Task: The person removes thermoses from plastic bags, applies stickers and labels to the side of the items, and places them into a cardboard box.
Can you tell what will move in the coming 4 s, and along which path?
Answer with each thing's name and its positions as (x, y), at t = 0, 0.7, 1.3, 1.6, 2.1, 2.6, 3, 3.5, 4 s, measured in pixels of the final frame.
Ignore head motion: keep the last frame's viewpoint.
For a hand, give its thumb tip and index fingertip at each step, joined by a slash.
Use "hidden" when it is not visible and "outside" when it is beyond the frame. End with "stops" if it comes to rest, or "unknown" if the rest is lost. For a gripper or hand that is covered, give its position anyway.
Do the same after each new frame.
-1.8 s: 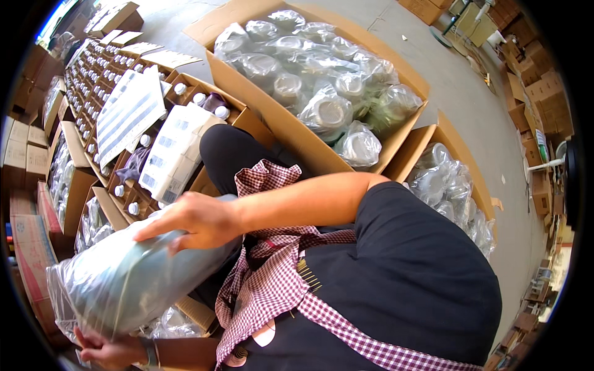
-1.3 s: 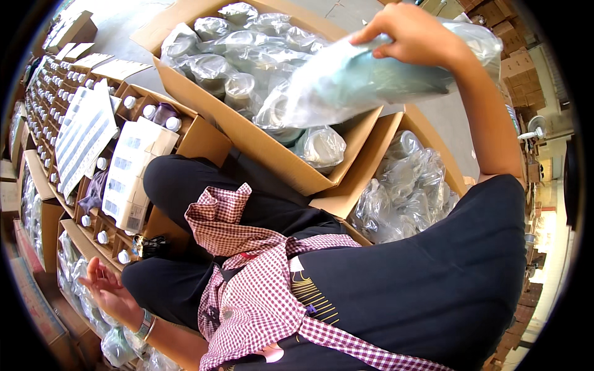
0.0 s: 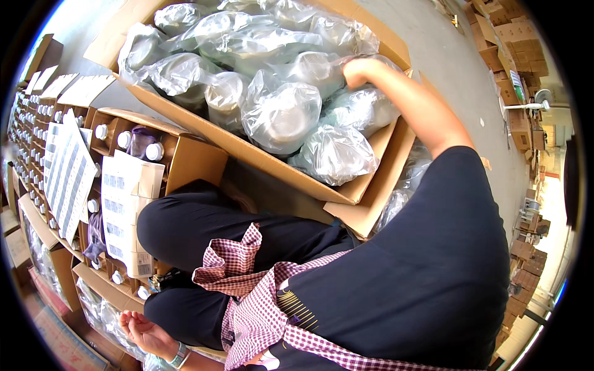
green thermos with a brown base: (311, 72) (311, 72) (311, 72) (310, 62) (351, 18) outside (193, 333) outside (120, 361)
clear plastic bag: (309, 70) (309, 70) (309, 70) (309, 59) (348, 20) outside (180, 327) outside outside
left hand: (128, 318)/(121, 312) (116, 362)/(115, 353) (119, 347)/(116, 336) (123, 339)/(120, 332) (228, 363)/(218, 363) (133, 367)/(118, 352) (107, 303)/(92, 289) (121, 330)/(117, 335) outside
right hand: (354, 88)/(353, 82) (357, 63)/(350, 61) (333, 100)/(328, 92) (329, 86)/(330, 71) outside (127, 342)/(120, 362) (225, 331)/(221, 329) (147, 310)/(146, 324) (99, 330)/(83, 311)

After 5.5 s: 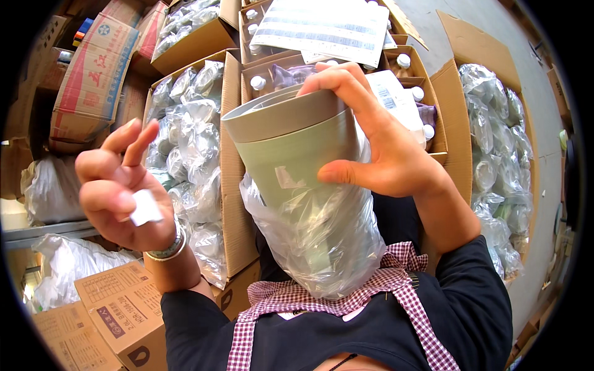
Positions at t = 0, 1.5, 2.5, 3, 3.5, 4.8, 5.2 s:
green thermos with a brown base: (306, 181) (323, 215) (311, 253) (313, 257) (315, 255) (355, 230) (364, 225)
clear plastic bag: (316, 237) (332, 252) (312, 295) (310, 298) (306, 293) (337, 275) (353, 283)
small blue and white barcode sticker: (144, 207) (221, 88) (254, 149) (233, 173) hidden hidden hidden
dark oval brand sticker: hidden (274, 185) (287, 218) (277, 224) (203, 164) (258, 166) (255, 170)
left hand: (124, 200)/(129, 192) (242, 155)/(231, 86) (290, 238)/(261, 126) (301, 243)/(231, 164) (192, 173)/(170, 160) (254, 168)/(255, 172) (251, 174)/(240, 154)
right hand: (326, 172)/(309, 89) (380, 161)/(363, 90) (333, 226)/(335, 177) (336, 233)/(333, 184) (341, 227)/(345, 180) (386, 201)/(415, 136) (357, 204)/(384, 139)

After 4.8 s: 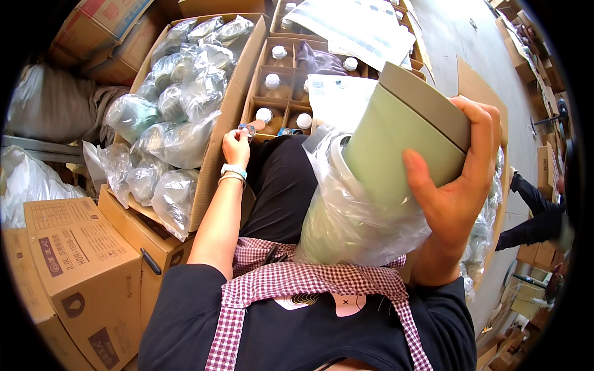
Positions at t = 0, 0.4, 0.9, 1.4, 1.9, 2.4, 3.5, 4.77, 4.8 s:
green thermos with a brown base: (385, 172) (407, 158) (337, 147) (244, 151) (264, 148) (267, 144) (250, 138) (395, 87) (400, 88)
clear plastic bag: (357, 218) (392, 211) (355, 192) (284, 203) (309, 201) (316, 197) (309, 206) (419, 144) (423, 143)
white barcode label: hidden hidden hidden (333, 121) (352, 99) (348, 98) (358, 88) (411, 70) (407, 70)
folded sheet of barcode labels: (339, 100) (339, 100) (339, 100) (365, 112) (377, 113) (377, 111) (377, 108) (386, 113) (386, 113)
left hand: (245, 129)/(243, 134) (244, 131)/(239, 109) (260, 20)/(306, 52) (319, 107)/(315, 91) (344, 93)/(341, 89) (342, 89)/(342, 85) (335, 90)/(334, 91) (395, 21)/outside (412, 51)/outside
right hand: (416, 152)/(452, 103) (396, 145)/(438, 93) (419, 97)/(427, 83) (350, 119)/(355, 112) (360, 105)/(375, 88) (358, 100)/(361, 98) (364, 97)/(367, 98) (423, 66)/(412, 63) (417, 63)/(405, 60)

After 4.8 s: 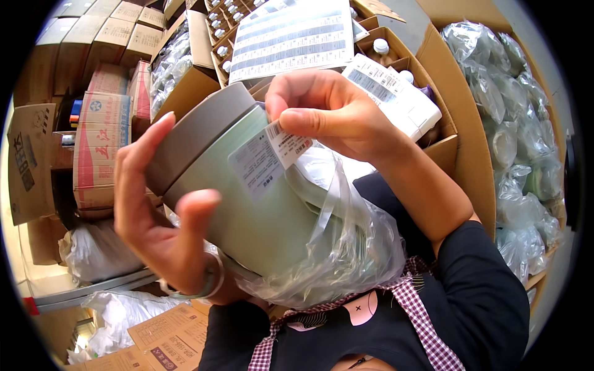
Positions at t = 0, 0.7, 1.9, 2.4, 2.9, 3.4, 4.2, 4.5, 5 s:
green thermos with a brown base: (267, 204) (279, 198) (293, 276) (283, 323) (327, 330) (276, 298) (390, 78) (409, 106) (393, 100)
teal thermos in a plastic bag: hidden hidden (176, 241) (176, 241) (176, 241) (176, 241) (188, 233) (191, 224) (189, 238)
clear plastic bag: (339, 246) (343, 236) (336, 309) (323, 322) (336, 330) (251, 284) (363, 75) (384, 100) (374, 96)
white barcode label: (269, 157) (269, 157) hidden (292, 312) hidden hidden hidden hidden hidden
left hand: (214, 186)/(164, 126) (217, 170)/(164, 129) (109, 271)/(157, 161) (152, 352)/(163, 258) outside (188, 285)/(187, 274) (172, 230)/(161, 228) (184, 224)/(171, 220) (182, 244)/(170, 243)
right hand: (283, 120)/(276, 123) (274, 130)/(271, 132) (138, 210)/(98, 64) (326, 262)/(331, 232) unknown

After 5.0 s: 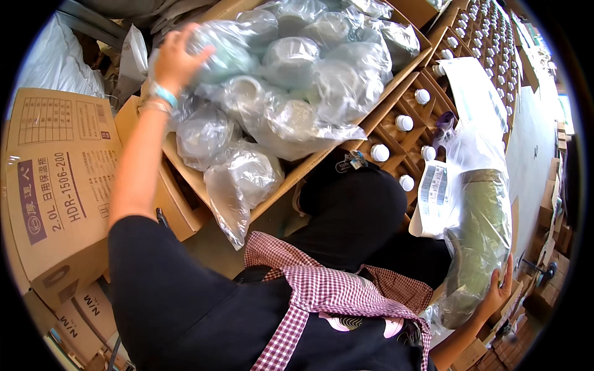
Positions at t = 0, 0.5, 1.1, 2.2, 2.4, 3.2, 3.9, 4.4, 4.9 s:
green thermos with a brown base: (479, 241) (473, 260) (472, 263) (478, 180) (469, 166) (341, 24) (288, 20) (296, 49) (317, 64)
light blue thermos with a brown base: (291, 63) (291, 63) (291, 63) (291, 63) (291, 63) (129, 10) (135, 62) (146, 68) (149, 60)
teal thermos in a plastic bag: (221, 52) (250, 37) (216, 52) hidden hidden hidden hidden hidden hidden
clear plastic bag: (477, 227) (474, 242) (474, 251) (473, 160) (461, 146) (358, 27) (288, 16) (296, 46) (317, 62)
clear plastic bag: (291, 61) (291, 61) (291, 61) (291, 61) (291, 61) (127, 15) (135, 69) (146, 71) (149, 60)
left hand: (211, 48)/(197, 28) (252, 31)/(241, 7) (203, 91)/(194, 80) (319, 60)/(308, 56) (320, 72)/(315, 73) (82, 35)/(87, 35) (98, 109)/(106, 99) (106, 102)/(118, 97) (109, 102)/(122, 99)
right hand: (498, 271)/(510, 256) (488, 293)/(502, 277) (481, 297)/(495, 284) (512, 223)/(526, 200) (507, 212)/(520, 184) (375, 29)/(349, 9) (232, 79)/(231, 80) (236, 83)/(235, 83) (266, 73)/(267, 73)

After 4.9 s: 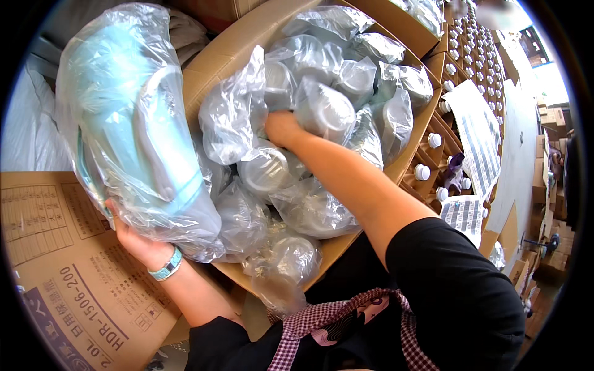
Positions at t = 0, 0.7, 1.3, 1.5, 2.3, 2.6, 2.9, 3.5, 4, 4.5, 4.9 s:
light blue thermos with a brown base: (139, 134) (488, 206) (441, 283) (436, 263) (454, 291) (453, 296) (470, 300) (465, 318) (468, 324) (468, 310) (464, 309)
clear plastic bag: (139, 134) (500, 193) (427, 301) (408, 290) (433, 317) (435, 319) (448, 328) (436, 339) (441, 345) (441, 326) (442, 325)
dark oval brand sticker: hidden hidden (464, 295) (467, 271) (479, 300) (483, 309) hidden (533, 292) (514, 277) (499, 272) (486, 289)
left hand: (105, 202)/(116, 186) (384, 227)/(394, 192) (440, 324)/(473, 312) (410, 318)/(425, 302) (489, 303)/(499, 302) (485, 303)/(491, 303) unknown
right hand: (271, 129)/(272, 128) (519, 309)/(536, 223) (397, 331)/(439, 317) (444, 334)/(453, 326) (478, 294)/(510, 274) (478, 300)/(511, 275) (498, 313)/(508, 279) (505, 262)/(501, 259) (503, 323)/(499, 312) (492, 314)/(509, 300) (484, 315)/(488, 315)

